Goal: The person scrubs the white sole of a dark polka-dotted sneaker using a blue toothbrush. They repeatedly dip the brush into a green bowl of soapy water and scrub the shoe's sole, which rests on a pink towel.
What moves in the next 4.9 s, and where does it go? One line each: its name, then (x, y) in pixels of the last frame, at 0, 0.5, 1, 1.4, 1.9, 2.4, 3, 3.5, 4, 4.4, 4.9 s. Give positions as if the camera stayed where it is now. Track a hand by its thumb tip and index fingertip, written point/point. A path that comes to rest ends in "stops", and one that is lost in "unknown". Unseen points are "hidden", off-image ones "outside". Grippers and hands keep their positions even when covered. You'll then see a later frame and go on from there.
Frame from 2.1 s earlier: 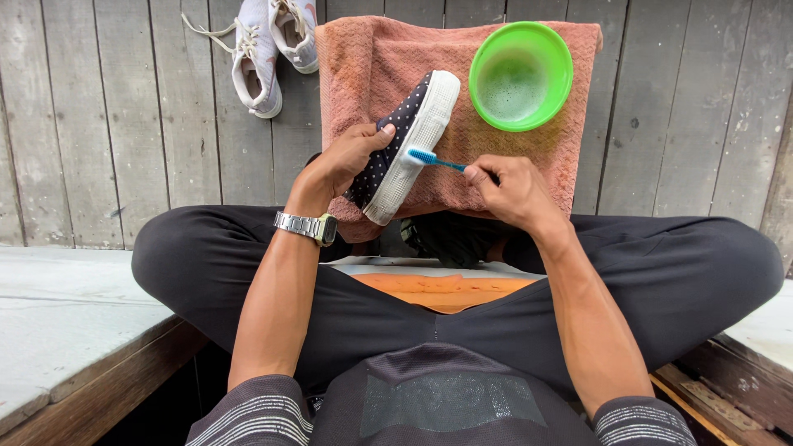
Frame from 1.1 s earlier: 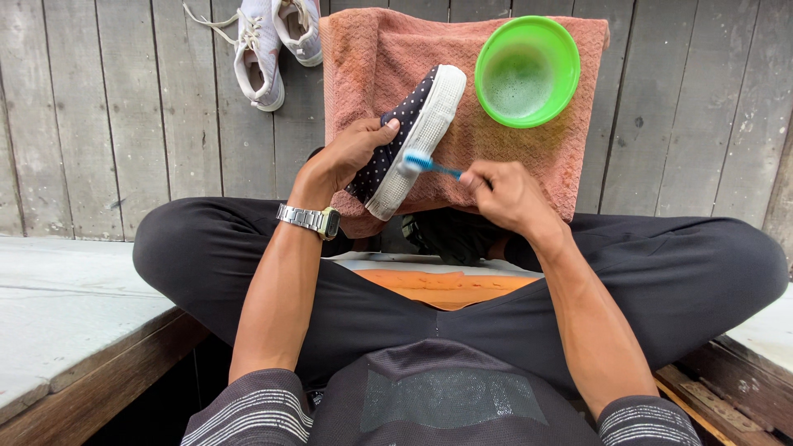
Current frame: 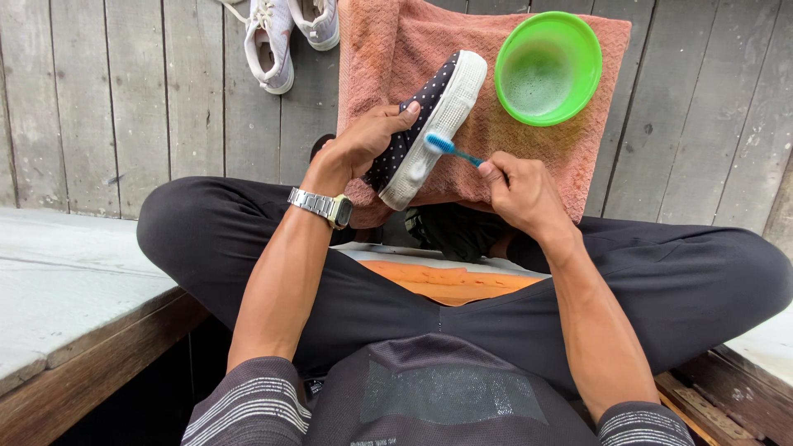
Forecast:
dark polka-dotted sneaker: (428, 129) (431, 111) stops
blue toothbrush: (465, 155) (456, 165) (450, 185) (452, 181) (448, 186) (452, 181) (459, 169) (464, 155) (440, 195) stops
left hand: (421, 108)/(423, 129) (422, 90)/(430, 108) (420, 92)/(426, 113) stops
right hand: (482, 165)/(488, 184) (475, 179)/(483, 194) (472, 192)/(480, 202) (473, 186)/(490, 197) (465, 191)/(486, 201) (466, 188)/(487, 198) (480, 175)/(491, 184) (482, 165)/(489, 175) (464, 196)/(471, 203) (459, 202)/(476, 209) (465, 196)/(484, 204)

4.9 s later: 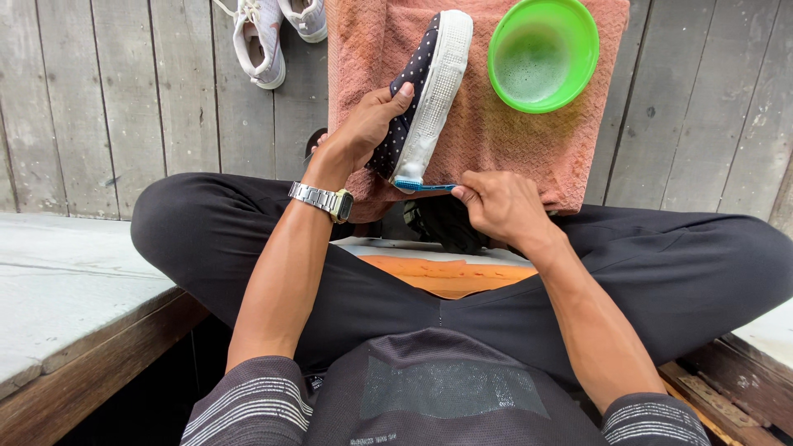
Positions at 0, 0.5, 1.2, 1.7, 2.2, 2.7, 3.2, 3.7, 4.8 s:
dark polka-dotted sneaker: (423, 100) (422, 106) (425, 111) (427, 105) (421, 113) (423, 115) (424, 112) (423, 114) (405, 135)
blue toothbrush: (436, 187) (447, 171) (455, 156) (455, 150) (471, 126) (484, 99) (480, 89) (489, 88) (479, 110)
left hand: (414, 85)/(417, 109) (416, 84)/(419, 110) (422, 92)/(425, 115) (428, 90)/(435, 112) (414, 91)/(415, 125) (419, 91)/(414, 126) (416, 92)/(414, 126) (417, 91)/(411, 124) (402, 110)/(390, 138)
right hand: (460, 190)/(479, 197) (470, 167)/(479, 180) (476, 165)/(483, 178) (479, 150)/(489, 165) (497, 120)/(507, 137) (505, 98)/(518, 116) (506, 104)/(514, 120) (510, 97)/(521, 121) (503, 111)/(510, 141)

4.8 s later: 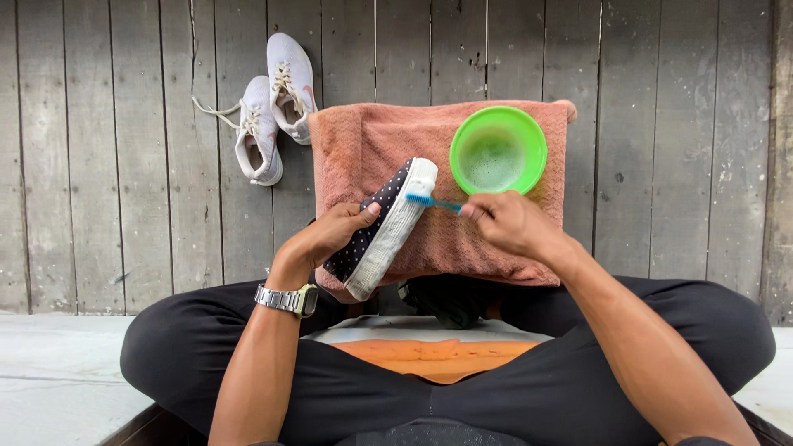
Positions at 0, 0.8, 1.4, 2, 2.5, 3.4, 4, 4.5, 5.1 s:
dark polka-dotted sneaker: (383, 228) (382, 228) (383, 227) (385, 226) (382, 226) (388, 211) (388, 195) stops
blue toothbrush: (445, 206) (446, 199) (457, 187) (464, 184) (457, 194) (479, 174) (492, 176) (490, 196) (483, 199)
left hand: (378, 207)/(370, 231) (381, 210)/(378, 232) (379, 210)/(374, 233) (380, 211)/(377, 233) (379, 210)/(374, 233) (360, 211)/(361, 231) (349, 207)/(361, 220) (361, 205)/(364, 215) (366, 208)/(357, 219)
right hand: (466, 205)/(476, 230) (466, 199)/(476, 226) (476, 193)/(482, 222) (479, 193)/(484, 223) (475, 199)/(488, 227) (498, 183)/(500, 215) (506, 183)/(512, 218) (506, 203)/(515, 239) (501, 204)/(516, 238)

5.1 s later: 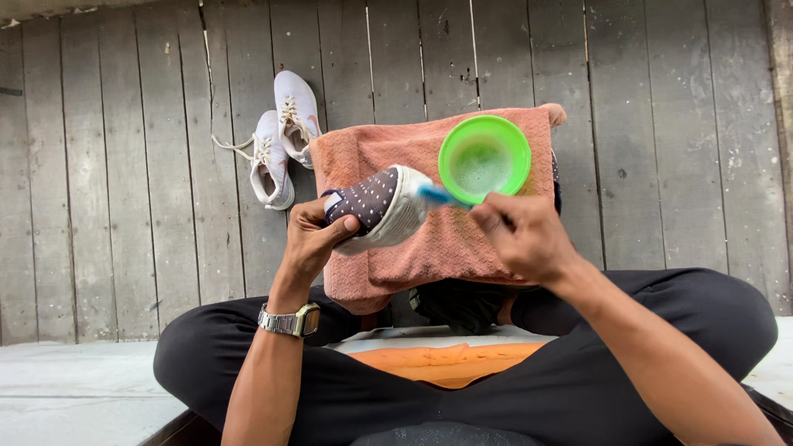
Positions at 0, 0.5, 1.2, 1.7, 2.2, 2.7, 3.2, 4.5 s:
dark polka-dotted sneaker: (378, 208) (376, 206) (378, 213) (375, 212) (376, 207) (385, 210) (390, 228) (385, 222)
blue toothbrush: (460, 202) (461, 195) (460, 205) (460, 206) (451, 220) (452, 202) (434, 212) (421, 230)
left hand: (359, 220)/(352, 231) (356, 215)/(354, 226) (358, 225)/(353, 236) (356, 221)/(351, 233) (358, 220)/(355, 231) (360, 205)/(365, 225) (374, 198)/(380, 223) (365, 195)/(377, 212)
right hand: (476, 204)/(495, 236) (464, 209)/(486, 239) (467, 215)/(492, 248) (467, 211)/(493, 245) (461, 223)/(491, 238) (466, 203)/(488, 225) (442, 213)/(467, 233) (428, 235)/(453, 244)

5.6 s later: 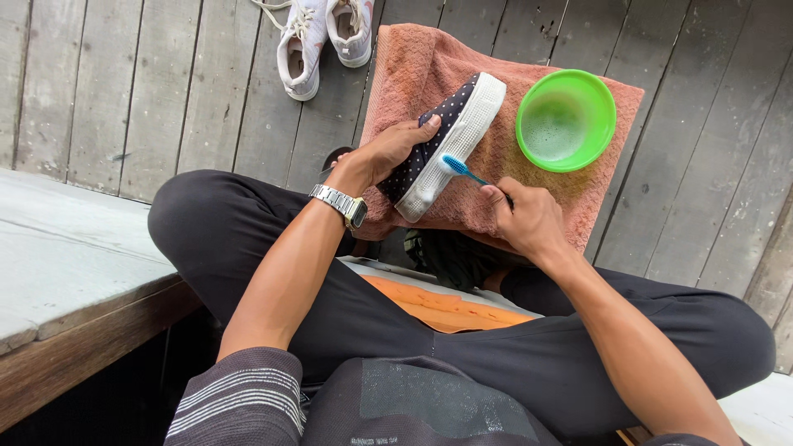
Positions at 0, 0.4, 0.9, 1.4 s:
blue toothbrush: (476, 177) (455, 203) (461, 192) (452, 201)
right hand: (478, 187)/(493, 211) (471, 202)/(487, 219) (466, 207)/(477, 217) (462, 208)/(482, 214)

